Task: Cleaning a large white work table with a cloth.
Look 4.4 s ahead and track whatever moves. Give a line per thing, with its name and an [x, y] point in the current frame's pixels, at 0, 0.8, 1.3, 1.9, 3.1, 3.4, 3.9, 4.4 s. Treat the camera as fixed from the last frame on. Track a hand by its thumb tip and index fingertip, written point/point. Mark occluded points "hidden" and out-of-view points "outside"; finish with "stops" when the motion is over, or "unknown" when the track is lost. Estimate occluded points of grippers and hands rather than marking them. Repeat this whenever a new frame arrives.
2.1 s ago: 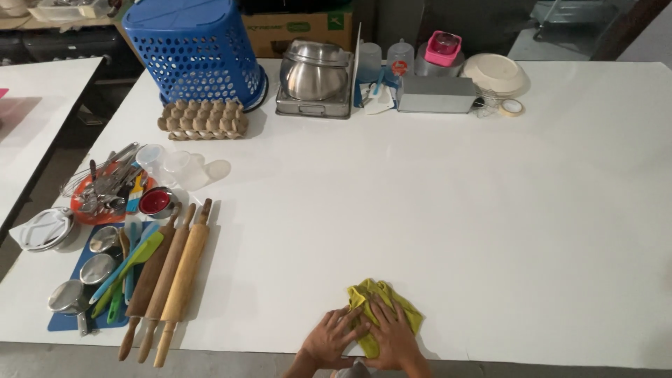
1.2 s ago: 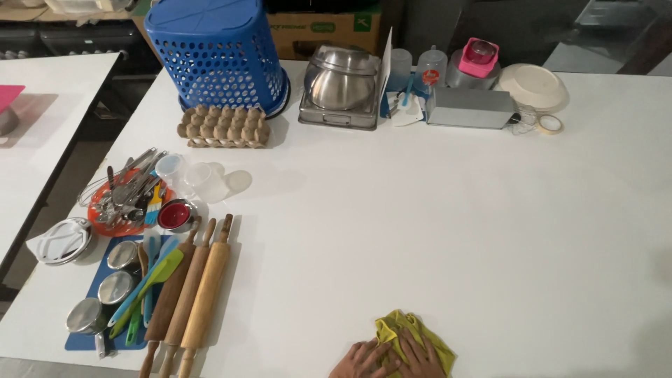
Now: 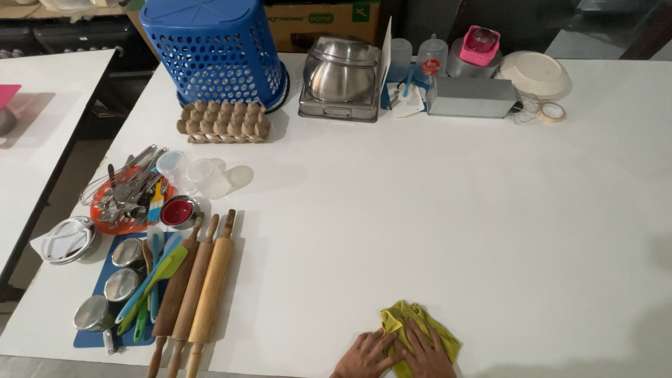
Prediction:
yellow-green cleaning cloth: [418, 337] [419, 335] [421, 336] [429, 318] [416, 244] [410, 245] [382, 278] [373, 292]
left hand: [391, 364]/[404, 349] outside/[406, 344] [400, 373]/[406, 339] [399, 347]/[402, 309] [389, 325]/[393, 315] [392, 328]/[383, 291] [395, 327]/[378, 286] [394, 330]/[391, 298]
right hand: [404, 351]/[400, 333] [394, 372]/[396, 328] [395, 367]/[400, 331] [403, 336]/[411, 302] [400, 244]/[405, 224] [390, 247]/[399, 225] [363, 289]/[363, 267] [367, 295]/[368, 281]

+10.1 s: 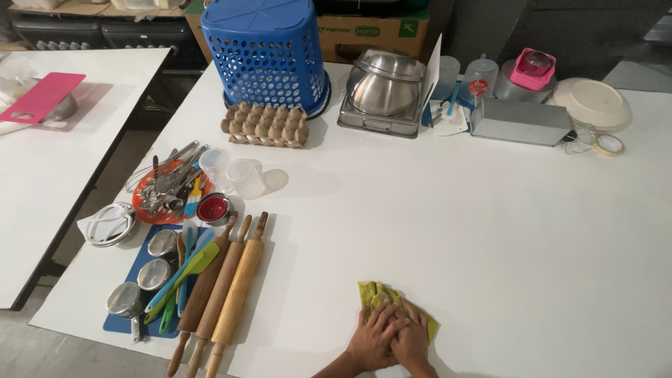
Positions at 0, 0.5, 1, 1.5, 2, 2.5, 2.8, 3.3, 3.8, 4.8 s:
yellow-green cleaning cloth: [396, 315] [384, 283] [383, 241] [386, 179] [386, 169] [376, 193] [355, 244] [294, 345] [302, 295] [321, 148]
left hand: [405, 359]/[405, 320] [396, 318]/[394, 279] [399, 273]/[394, 235] [400, 205]/[393, 171] [398, 191]/[391, 160] [384, 216]/[380, 189] [369, 275]/[357, 239] [305, 361]/[295, 341] [306, 352]/[279, 320] [288, 334]/[282, 327]
right hand: [389, 324]/[388, 305] [382, 293]/[383, 276] [384, 248]/[383, 241] [387, 186]/[387, 184] [386, 177]/[386, 173] [374, 201]/[371, 187] [351, 257]/[345, 234] outside/[284, 358] [289, 313]/[283, 290] [305, 153]/[313, 140]

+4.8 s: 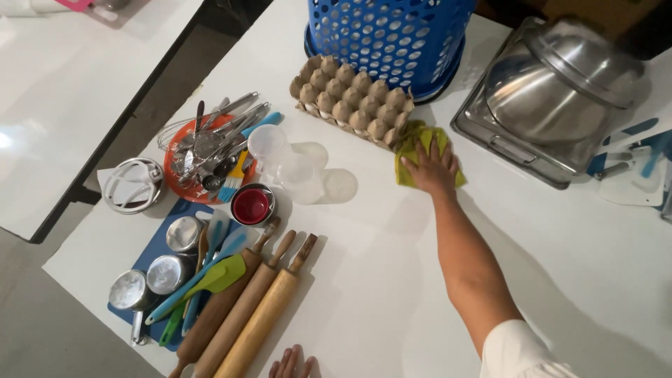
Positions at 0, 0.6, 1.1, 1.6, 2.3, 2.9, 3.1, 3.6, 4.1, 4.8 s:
yellow-green cleaning cloth: [426, 156] [519, 215] [621, 311] outside outside outside outside outside outside outside
right hand: [403, 159]/[419, 139] [510, 218]/[511, 197] [588, 303]/[623, 296] outside outside outside outside outside outside outside

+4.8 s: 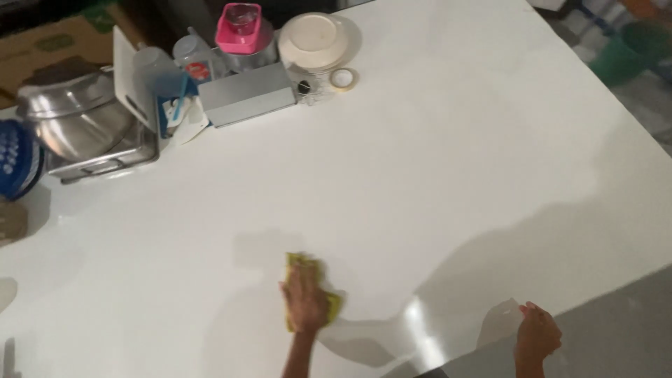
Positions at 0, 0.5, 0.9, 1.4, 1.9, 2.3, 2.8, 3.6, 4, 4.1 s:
yellow-green cleaning cloth: [309, 293] [375, 215] [383, 189] [195, 222] [283, 155] [369, 135] [294, 152] [282, 169] [368, 146] [393, 148]
left hand: [320, 292]/[308, 266] [393, 215]/[386, 191] [395, 192]/[392, 166] [201, 205]/[178, 200] [290, 138]/[271, 132] [390, 127]/[383, 110] [305, 148]/[311, 133] [287, 160]/[269, 152] [382, 140]/[368, 126] [411, 148]/[402, 129]
right hand: [536, 306]/[528, 307] [446, 239]/[444, 235] [425, 225]/[424, 220] [354, 245]/[346, 222] [354, 256]/[347, 234] [360, 267]/[355, 254] [354, 252]/[348, 230] [358, 251]/[349, 228] stops

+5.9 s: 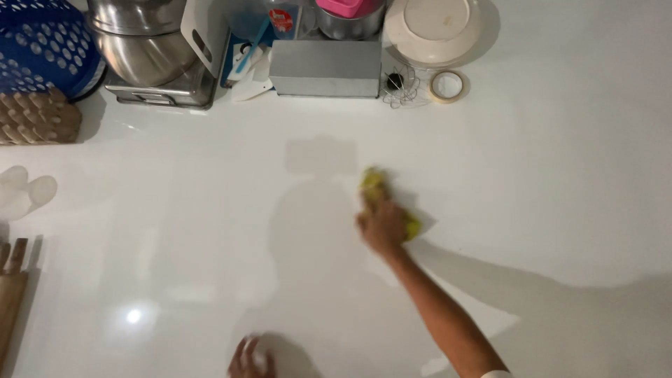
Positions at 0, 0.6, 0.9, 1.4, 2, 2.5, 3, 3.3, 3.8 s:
yellow-green cleaning cloth: [385, 207] [539, 279] [321, 336] outside outside outside outside outside outside
left hand: [280, 355]/[264, 340] [266, 368]/[246, 349] [283, 358]/[265, 338] [275, 363]/[260, 340] [323, 363]/[313, 338] [336, 356]/[320, 336] [392, 358]/[378, 337] [462, 354]/[456, 330] [442, 356]/[430, 335]
right hand: [357, 212]/[365, 188] [512, 265]/[530, 248] [427, 293]/[437, 276] [493, 356]/[524, 337] outside outside/[661, 365] outside outside [650, 342]/outside

